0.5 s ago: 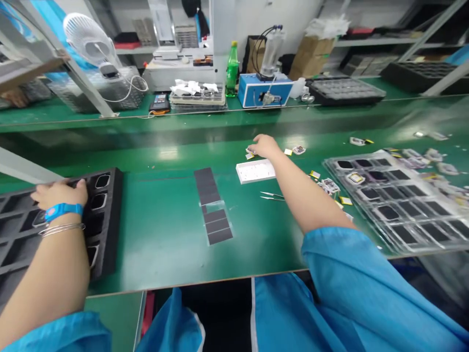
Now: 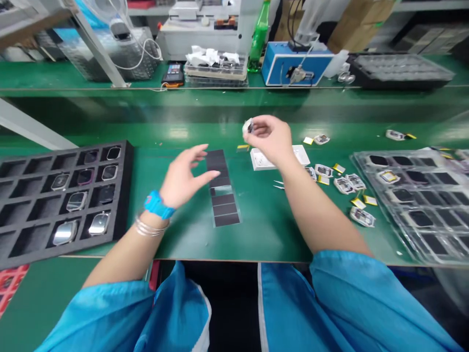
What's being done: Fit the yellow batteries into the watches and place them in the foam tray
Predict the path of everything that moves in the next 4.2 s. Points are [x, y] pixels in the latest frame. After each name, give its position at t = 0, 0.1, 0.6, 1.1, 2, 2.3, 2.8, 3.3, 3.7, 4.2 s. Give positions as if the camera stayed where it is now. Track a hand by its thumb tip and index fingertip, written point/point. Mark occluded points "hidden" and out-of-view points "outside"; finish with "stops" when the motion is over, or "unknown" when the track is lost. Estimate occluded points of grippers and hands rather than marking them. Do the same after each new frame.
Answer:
smartwatch body with yellow battery: [248, 129] [234, 151] [219, 175] [216, 176] [218, 176] [216, 173] [219, 174] [221, 176] [222, 177] [216, 176]
left hand: [215, 171]/[208, 146] [232, 181]/[223, 149] [227, 188]/[219, 166] [228, 190]/[213, 169] [229, 191]/[214, 169] [222, 182]/[214, 161] [220, 181]/[219, 161] [224, 184]/[221, 163] [227, 187]/[223, 165] [218, 182]/[215, 162]
right hand: [244, 137]/[248, 127] [230, 158]/[235, 142] [225, 180]/[222, 179] [225, 182]/[219, 183] [225, 182]/[221, 186] [255, 162]/[248, 165] [231, 174]/[229, 175] [230, 175]/[230, 177] [231, 176]/[229, 180] [223, 180]/[226, 170]

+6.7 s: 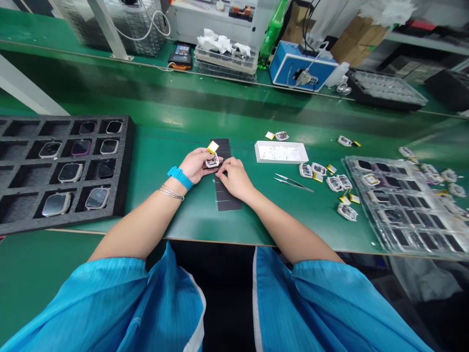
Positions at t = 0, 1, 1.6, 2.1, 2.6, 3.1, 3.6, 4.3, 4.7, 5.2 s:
smartwatch body with yellow battery: [212, 160] [225, 169] [224, 170] [229, 171] [227, 170] [228, 162] [232, 162] [202, 140] [184, 139] [204, 148]
smartwatch body with yellow battery: [281, 136] [281, 136] [281, 136] [281, 136] [281, 136] [281, 136] [281, 136] [256, 130] [247, 131] [256, 148]
left hand: [216, 156]/[211, 153] [229, 167]/[225, 161] [229, 167]/[225, 162] [232, 168]/[228, 163] [229, 168]/[229, 162] [231, 165]/[232, 156] [237, 167]/[234, 157] [208, 151]/[207, 131] [199, 147]/[192, 129] [209, 158]/[202, 145]
right hand: [217, 174]/[216, 176] [228, 172]/[236, 168] [226, 173]/[230, 174] [232, 159]/[234, 159] [229, 164]/[228, 167] [228, 169]/[226, 156] [228, 171]/[223, 152] [257, 122]/[261, 121] [242, 130]/[247, 126] [249, 152]/[257, 139]

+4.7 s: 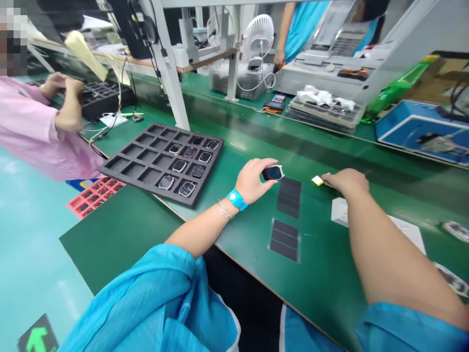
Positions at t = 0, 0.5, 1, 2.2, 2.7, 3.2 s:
smartwatch body with yellow battery: [273, 173] [280, 183] [284, 198] [206, 160] [183, 160] [164, 160]
smartwatch body with yellow battery: [330, 181] [349, 207] [340, 227] [334, 230] [338, 232] [329, 225]
left hand: [275, 180]/[277, 164] [279, 193]/[279, 179] [280, 205]/[283, 197] [214, 165]/[204, 158] unknown
right hand: [322, 177]/[331, 177] [332, 207]/[348, 196] [313, 221]/[313, 210] [313, 220]/[318, 209] [318, 219]/[324, 209] [311, 222]/[322, 210]

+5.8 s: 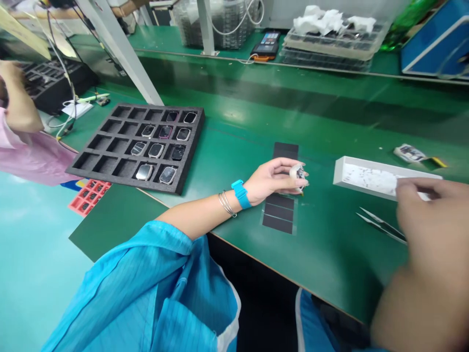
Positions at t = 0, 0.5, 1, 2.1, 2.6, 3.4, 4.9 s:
smartwatch body with yellow battery: [298, 175] [299, 173] [307, 187] [294, 181] [298, 198] [283, 163] [293, 182]
left hand: [313, 183]/[303, 167] [308, 178]/[304, 163] [309, 187]/[313, 176] [301, 190]/[304, 172] [306, 203]/[313, 193] [291, 160]/[290, 154] [302, 180]/[304, 174]

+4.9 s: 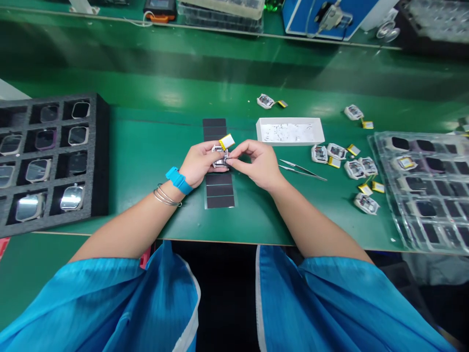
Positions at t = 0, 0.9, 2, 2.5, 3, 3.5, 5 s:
smartwatch body with yellow battery: [221, 157] [219, 160] [221, 163] [215, 152] [212, 150] [73, 114] hidden
smartwatch body with yellow battery: [265, 102] [265, 102] [265, 102] [265, 102] [265, 102] [265, 102] [225, 94]
left hand: [228, 153]/[229, 147] [226, 156]/[229, 151] [230, 165]/[232, 150] [222, 150]/[225, 140] [228, 151]/[225, 133] [128, 119]/[93, 83] [36, 73]/[35, 68]
right hand: [225, 161]/[233, 157] [226, 161]/[229, 156] [232, 148]/[229, 150] [223, 157]/[218, 156] [220, 160]/[224, 134] [214, 190]/[207, 169] [224, 106]/[227, 100]

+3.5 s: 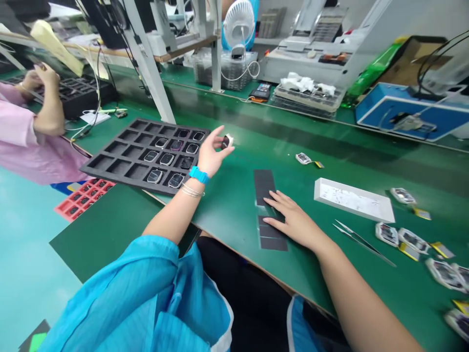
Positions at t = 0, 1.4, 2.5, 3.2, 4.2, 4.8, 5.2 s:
smartwatch body with yellow battery: [226, 142] hidden [205, 134] stops
smartwatch body with yellow battery: [303, 158] [299, 153] [310, 191] [308, 190] [305, 193] [304, 186] [308, 188]
left hand: [233, 149]/[225, 127] [211, 120]/[208, 117] [297, 210]/[293, 185] [297, 203]/[292, 183] [297, 203]/[288, 181] [291, 191]/[285, 176] [296, 193]/[284, 180]
right hand: [264, 218]/[262, 200] [292, 160]/[295, 156] [294, 199]/[287, 200] [294, 199]/[287, 202] [298, 197]/[293, 197] [286, 203]/[290, 188] [315, 195]/[313, 187]

